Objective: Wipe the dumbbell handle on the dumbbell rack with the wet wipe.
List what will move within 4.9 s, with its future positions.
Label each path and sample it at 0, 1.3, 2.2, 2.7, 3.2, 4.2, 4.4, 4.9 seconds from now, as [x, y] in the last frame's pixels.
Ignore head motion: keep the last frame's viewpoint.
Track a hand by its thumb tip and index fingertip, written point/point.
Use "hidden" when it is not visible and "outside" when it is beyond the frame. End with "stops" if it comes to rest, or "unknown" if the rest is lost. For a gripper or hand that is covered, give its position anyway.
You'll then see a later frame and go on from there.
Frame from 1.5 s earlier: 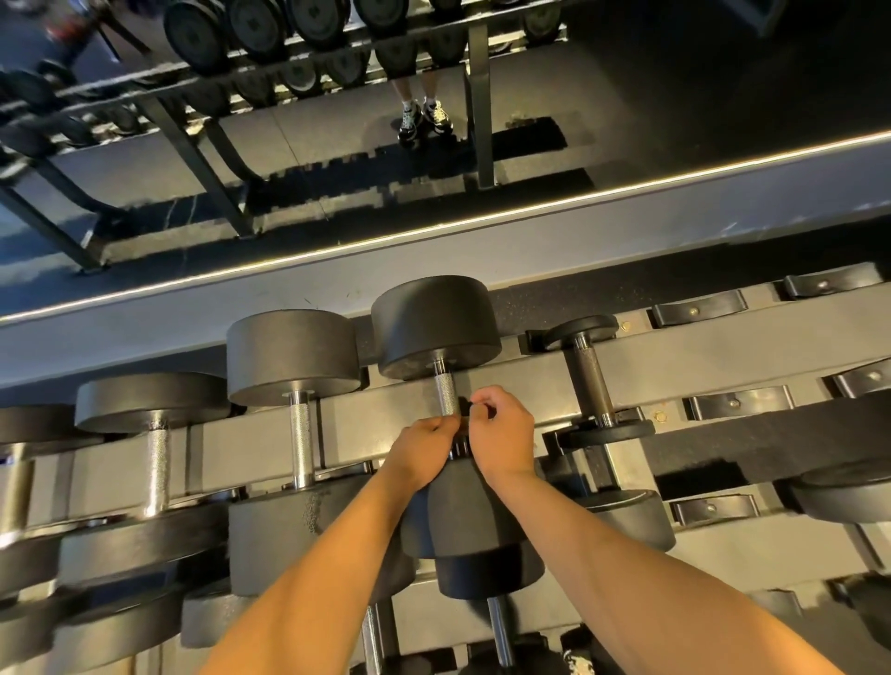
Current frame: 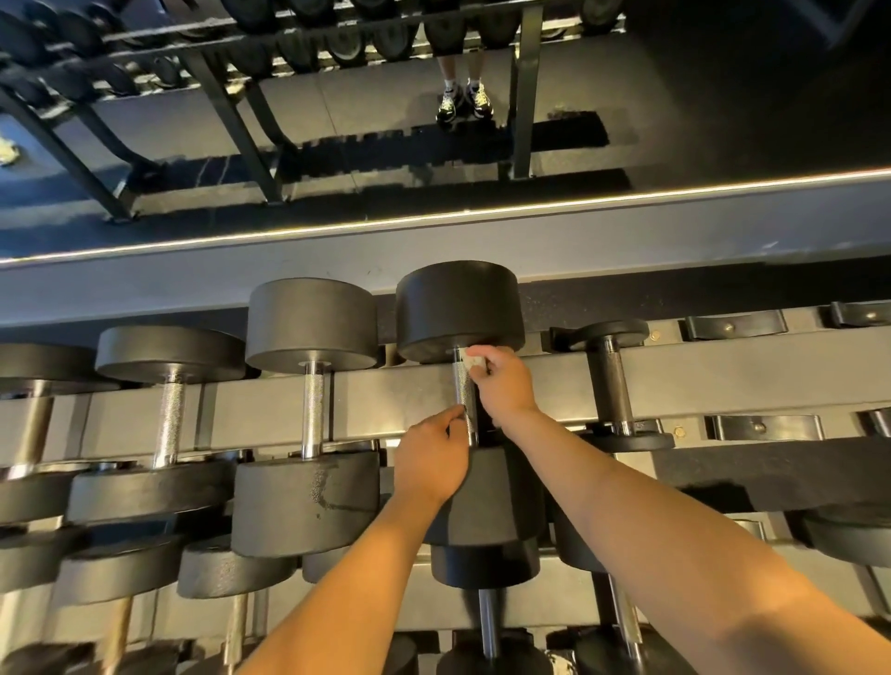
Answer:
white wet wipe: [476, 363] [468, 423] [480, 388] [469, 427] [453, 396] [505, 565] [517, 651] outside
left hand: [451, 412]/[460, 396] [447, 410]/[461, 397] [439, 408]/[458, 400] [444, 409]/[465, 410] [439, 411]/[456, 429] [497, 579]/[497, 556] [520, 658]/[528, 649] outside
right hand: [477, 365]/[466, 350] [470, 420]/[457, 417] [475, 394]/[469, 382] [469, 420]/[466, 412] [457, 408]/[447, 393] [521, 562]/[508, 540] [531, 633]/[517, 608] outside

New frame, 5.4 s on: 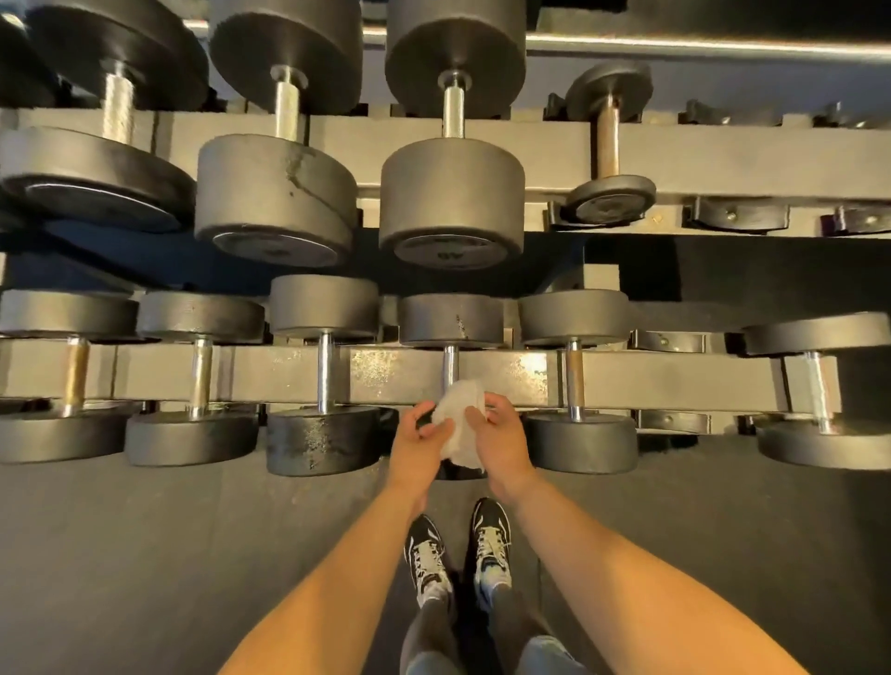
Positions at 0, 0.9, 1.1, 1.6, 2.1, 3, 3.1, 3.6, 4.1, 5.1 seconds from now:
white wet wipe: [459, 419] [442, 433] [486, 442] [443, 435] [391, 439] [447, 424] [440, 409] [440, 360] [448, 379] [453, 370]
left hand: [449, 422]/[434, 404] [423, 465]/[420, 432] [433, 469]/[425, 435] [435, 460]/[438, 426] [417, 447]/[395, 430] [438, 436]/[447, 409] [435, 416]/[435, 394] [444, 357]/[451, 353] [449, 389]/[455, 386] [454, 378]/[459, 360]
right hand: [472, 412]/[473, 398] [437, 452]/[431, 430] [490, 456]/[488, 438] [449, 450]/[438, 434] [464, 432]/[457, 416] [470, 421]/[459, 415] [472, 411]/[463, 406] [470, 387]/[463, 382] stops

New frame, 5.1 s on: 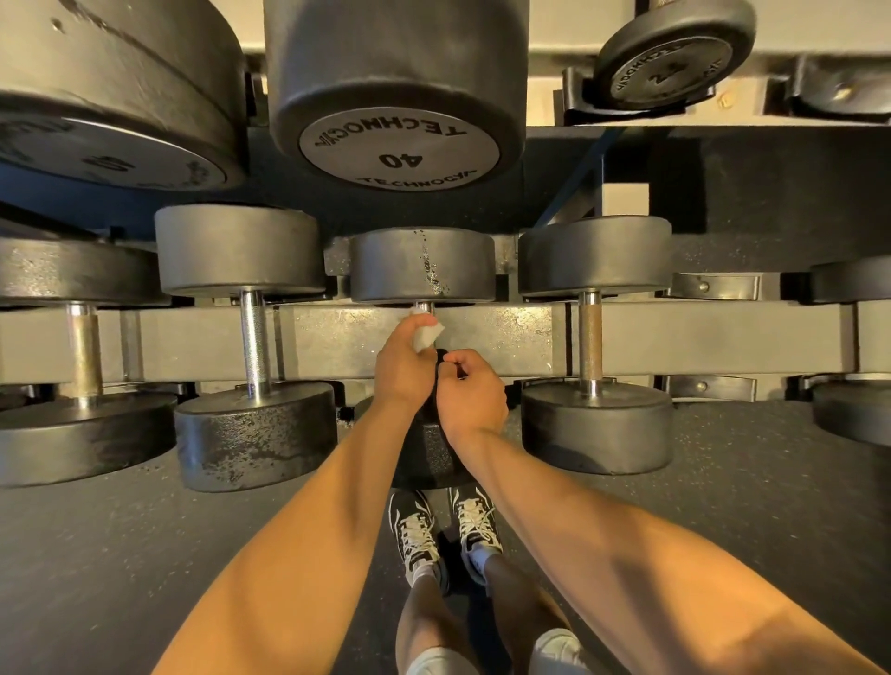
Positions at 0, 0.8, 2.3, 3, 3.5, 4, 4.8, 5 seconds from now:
white wet wipe: [427, 335] [415, 376] [432, 382] [430, 354] [416, 324] [420, 323] [432, 333] [426, 329]
left hand: [429, 347]/[436, 322] [412, 375]/[422, 355] [416, 379]/[422, 351] [426, 345]/[436, 342] [398, 378]/[406, 352] [396, 371]/[405, 350] [400, 361]/[408, 341] [398, 360]/[406, 340]
right hand: [451, 362]/[445, 354] [437, 365]/[432, 351] [443, 384]/[436, 359] [440, 363]/[436, 354] [427, 330]/[422, 307] [423, 347]/[416, 336] [439, 349]/[432, 343] [432, 345]/[424, 320]

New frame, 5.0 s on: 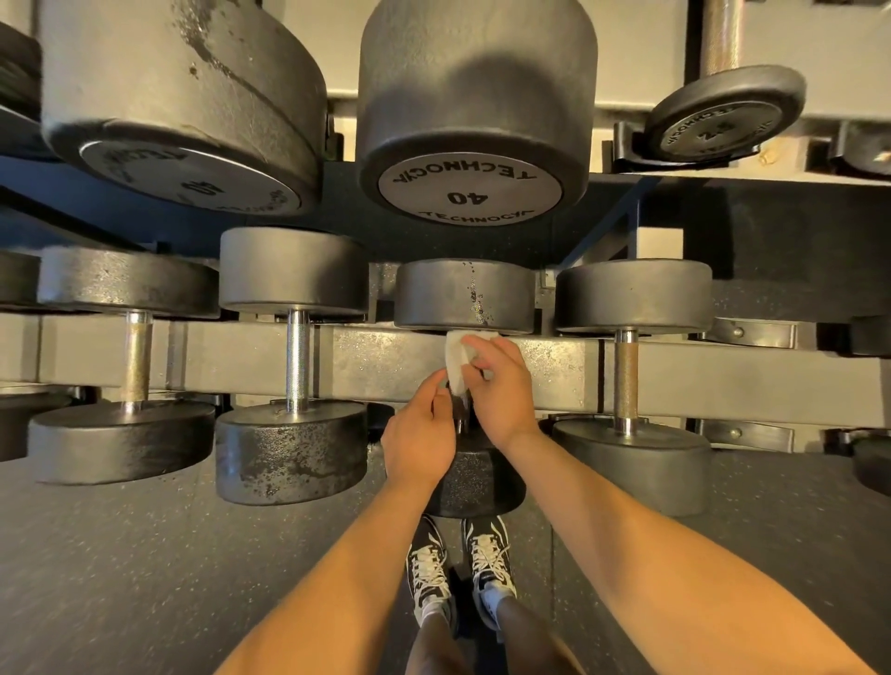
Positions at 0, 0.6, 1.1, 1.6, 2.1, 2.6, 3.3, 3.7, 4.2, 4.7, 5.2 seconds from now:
white wet wipe: [465, 356] [472, 351] [465, 350] [449, 345] [467, 406] [461, 354] [459, 376] [450, 349] [466, 378] [470, 370] [502, 332]
left hand: [438, 385]/[445, 366] [436, 385]/[442, 364] [434, 384]/[442, 363] [429, 385]/[438, 370] [442, 399]/[450, 391] [434, 399]/[442, 373] [431, 395]/[434, 375] [434, 392]/[434, 369] [440, 391]/[438, 370] [471, 370]/[476, 379] [476, 340]/[469, 314]
right hand: [470, 373]/[463, 347] [457, 352]/[463, 347] [455, 362]/[457, 349] [459, 347]/[448, 338] [473, 428]/[464, 441] [471, 368]/[450, 358] [468, 405]/[452, 385] [466, 358]/[454, 334] [458, 418]/[437, 417] [489, 380]/[491, 372] [530, 340]/[521, 314]

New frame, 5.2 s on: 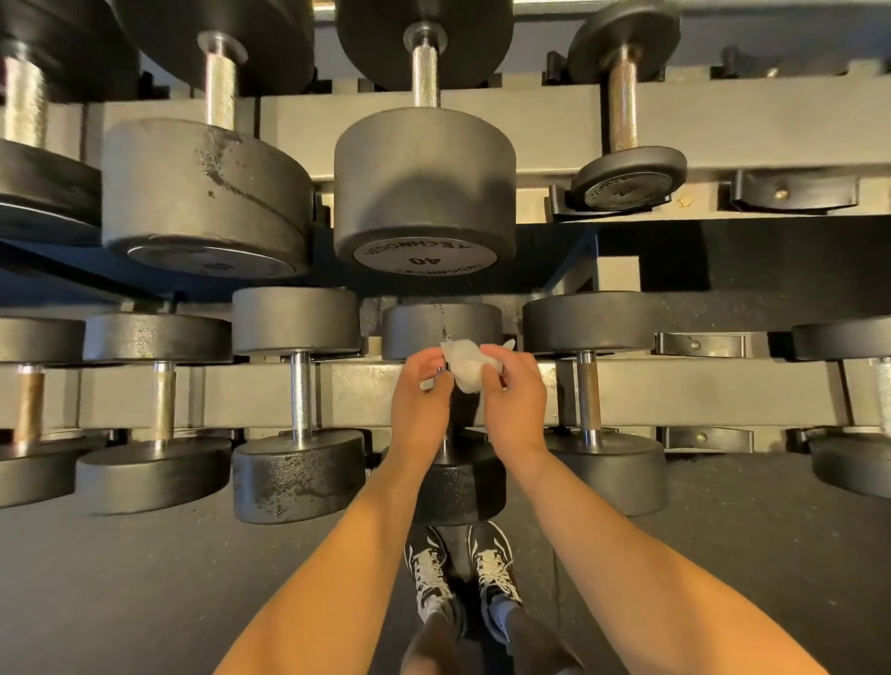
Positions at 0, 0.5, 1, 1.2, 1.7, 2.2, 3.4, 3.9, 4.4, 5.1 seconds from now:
white wet wipe: [468, 363] [428, 320] [449, 322] [401, 323] [486, 332] [482, 325] [384, 308] [383, 343] [384, 316] [278, 201]
left hand: [446, 372]/[440, 349] [405, 345]/[402, 321] [405, 352]/[398, 322] [381, 338]/[378, 312] [424, 355]/[420, 319] [412, 356]/[412, 322] [406, 336]/[389, 306] [407, 357]/[387, 334] [400, 366]/[389, 290] [169, 227]/[156, 161]
right hand: [491, 369]/[482, 347] [427, 330]/[416, 306] [467, 327]/[465, 313] [408, 342]/[399, 318] [495, 346]/[501, 323] [488, 342]/[498, 318] [442, 343]/[454, 299] [444, 352]/[449, 308] [377, 324]/[380, 304] [272, 194]/[287, 180]

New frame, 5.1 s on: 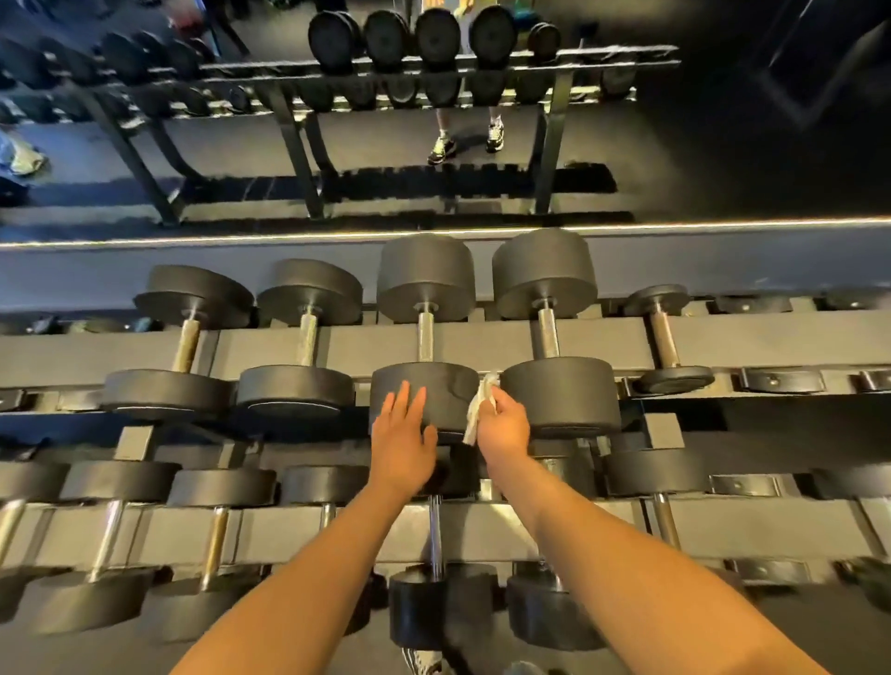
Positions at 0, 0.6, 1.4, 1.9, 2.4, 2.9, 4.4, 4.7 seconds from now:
white wet wipe: [482, 404] [484, 398] [453, 374] [432, 337] [421, 335] [420, 335] [416, 338] [420, 322]
left hand: [429, 423]/[420, 385] [417, 409]/[408, 373] [411, 402]/[407, 374] [407, 343]/[414, 343] [405, 338]/[410, 335] [404, 337]/[412, 335] [406, 333]/[408, 329] [405, 332]/[405, 328]
right hand: [483, 402]/[483, 390] [481, 416]/[483, 405] [460, 386]/[450, 364] [443, 331]/[432, 323] [431, 338]/[425, 353] [429, 338]/[421, 350] [419, 334]/[412, 333] [425, 323]/[415, 315]

